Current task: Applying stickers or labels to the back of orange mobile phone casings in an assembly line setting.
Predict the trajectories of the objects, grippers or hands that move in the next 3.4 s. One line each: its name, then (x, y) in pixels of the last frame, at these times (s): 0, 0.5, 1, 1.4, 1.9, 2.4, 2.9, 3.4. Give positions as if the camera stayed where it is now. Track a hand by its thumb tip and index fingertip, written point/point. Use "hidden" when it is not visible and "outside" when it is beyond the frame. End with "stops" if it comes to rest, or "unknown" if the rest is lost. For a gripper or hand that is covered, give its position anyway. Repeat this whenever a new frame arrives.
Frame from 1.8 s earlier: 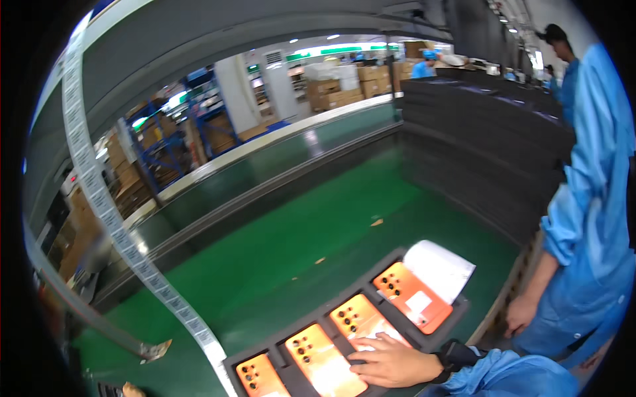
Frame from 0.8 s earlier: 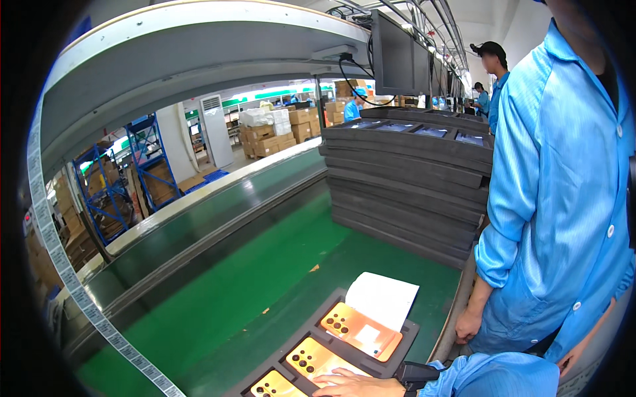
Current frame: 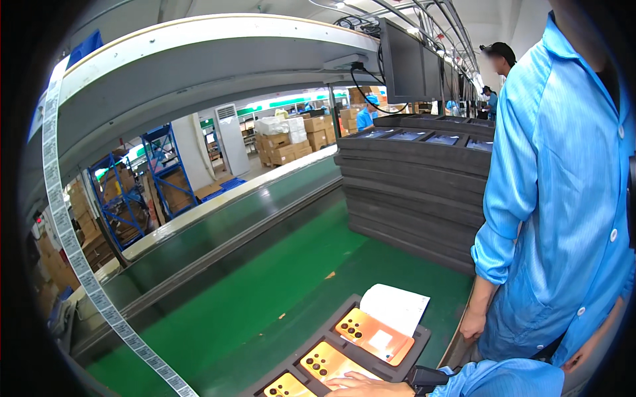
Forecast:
left hand: outside outside outside outside outside outside/(306, 389) outside/(310, 392) outside/(319, 391)
right hand: outside outside outside outside outside stops

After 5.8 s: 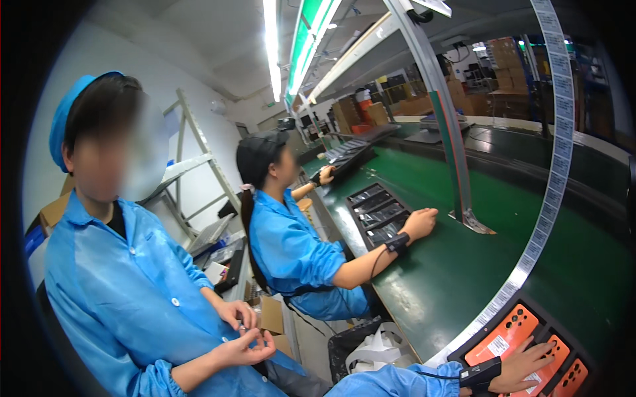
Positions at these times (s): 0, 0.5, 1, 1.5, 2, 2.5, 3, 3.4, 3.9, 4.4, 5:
left hand: (375, 376)/(386, 347) (533, 381)/(556, 351) (537, 375)/(558, 346) (531, 375)/(553, 347) (523, 383)/(549, 355) (521, 390)/(548, 362) unknown

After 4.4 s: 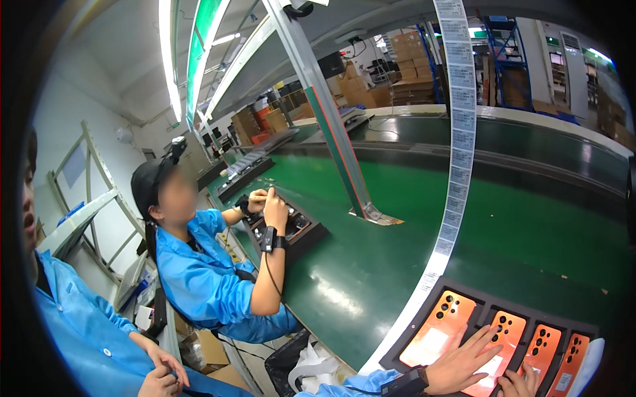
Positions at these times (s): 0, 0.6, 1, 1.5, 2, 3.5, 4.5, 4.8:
left hand: (479, 380)/(501, 345) (488, 365)/(506, 329) (481, 363)/(496, 328) unknown

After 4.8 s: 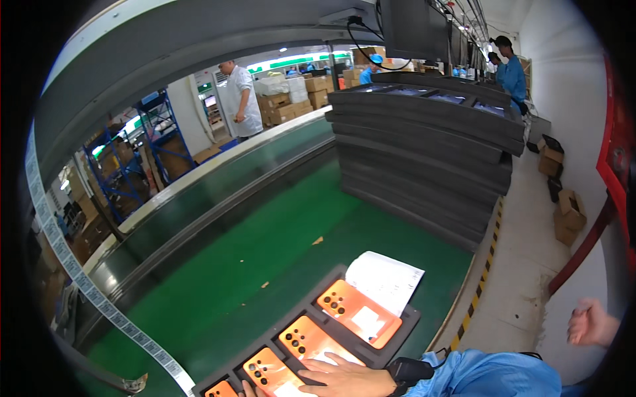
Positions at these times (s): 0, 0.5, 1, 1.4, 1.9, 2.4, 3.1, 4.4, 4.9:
left hand: outside/(255, 388) outside/(256, 384) outside/(255, 385) outside/(265, 381) (284, 392)/(266, 375) (287, 391)/(270, 374) (288, 391)/(270, 375) (285, 394)/(268, 377) (289, 388)/(270, 373)
right hand: outside/(307, 388) outside/(311, 376) (351, 362)/(336, 338) (373, 336)/(364, 328) (367, 325)/(357, 323) (365, 318)/(357, 316) (367, 320)/(357, 317) (366, 317)/(356, 316) (364, 315)/(354, 311)

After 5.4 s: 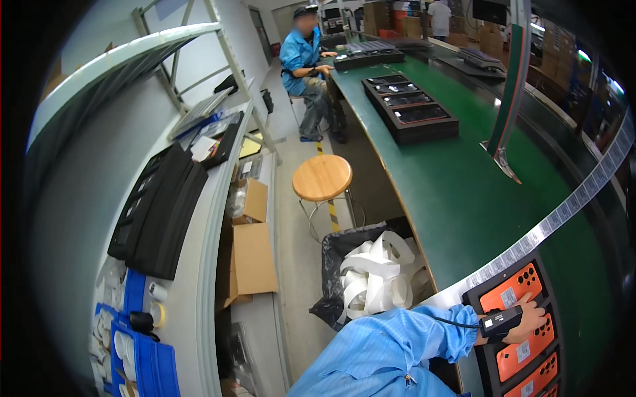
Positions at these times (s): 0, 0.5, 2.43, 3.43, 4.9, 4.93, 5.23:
left hand: (525, 330)/(535, 324) (518, 321)/(536, 311) (490, 325)/(505, 309) (496, 338)/(518, 325) unknown

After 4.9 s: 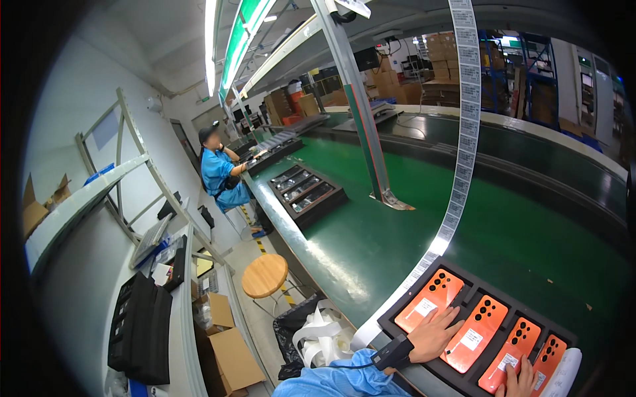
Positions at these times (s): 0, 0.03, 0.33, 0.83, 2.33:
right hand: (503, 385)/(513, 363) (504, 385)/(513, 363) (503, 383)/(513, 364) (504, 384)/(514, 364) (500, 368)/(512, 355)

